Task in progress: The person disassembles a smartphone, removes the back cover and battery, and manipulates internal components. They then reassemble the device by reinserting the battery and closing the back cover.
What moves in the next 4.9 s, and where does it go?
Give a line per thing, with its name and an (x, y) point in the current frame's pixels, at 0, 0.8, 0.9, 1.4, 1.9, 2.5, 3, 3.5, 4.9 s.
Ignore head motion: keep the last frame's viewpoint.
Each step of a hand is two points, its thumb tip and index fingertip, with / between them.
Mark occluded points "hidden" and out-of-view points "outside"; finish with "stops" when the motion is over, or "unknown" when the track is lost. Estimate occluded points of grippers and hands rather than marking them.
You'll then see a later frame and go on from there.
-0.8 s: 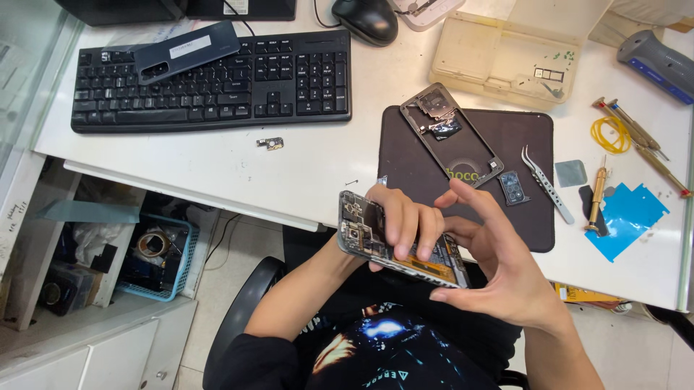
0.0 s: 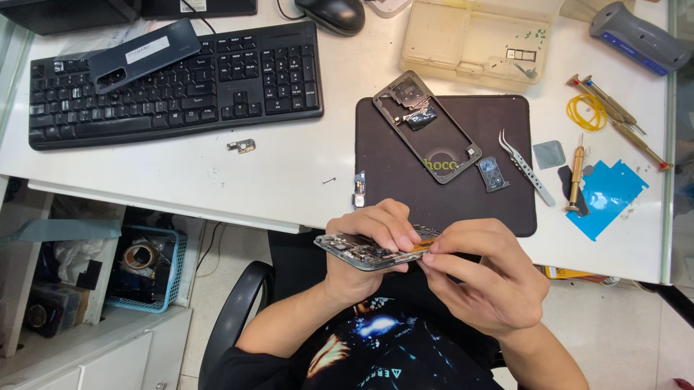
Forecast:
black smartphone with exposed internals: (393, 248) (397, 250) (397, 246) (404, 189) (400, 174) (390, 192) (384, 182) (387, 184) (400, 179)
left hand: (410, 273)/(394, 250) (417, 267)/(400, 248) (417, 261)/(402, 246) (412, 182)/(411, 165) (404, 160)/(407, 154) (402, 192)/(401, 183) (399, 185)/(399, 178) (403, 183)/(405, 177) (408, 170)/(409, 164)
right hand: (424, 254)/(435, 249) (426, 251)/(432, 242) (428, 249)/(434, 239) (432, 190)/(440, 181) (425, 173)/(427, 162) (419, 200)/(424, 188) (414, 195)/(419, 180) (418, 195)/(424, 181) (425, 183)/(428, 169)

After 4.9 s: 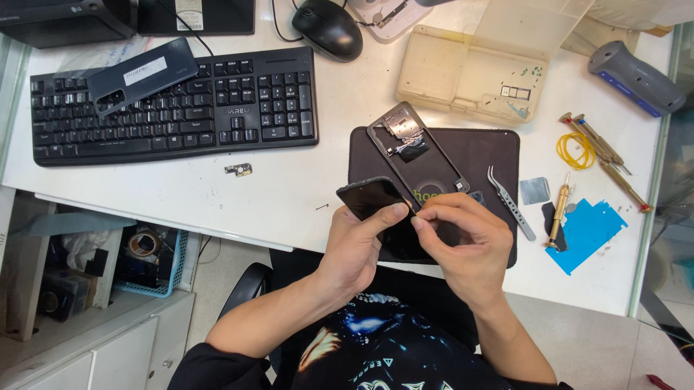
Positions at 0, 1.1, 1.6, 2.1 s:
left hand: (400, 209)/(402, 201) (403, 196)/(401, 188) stops

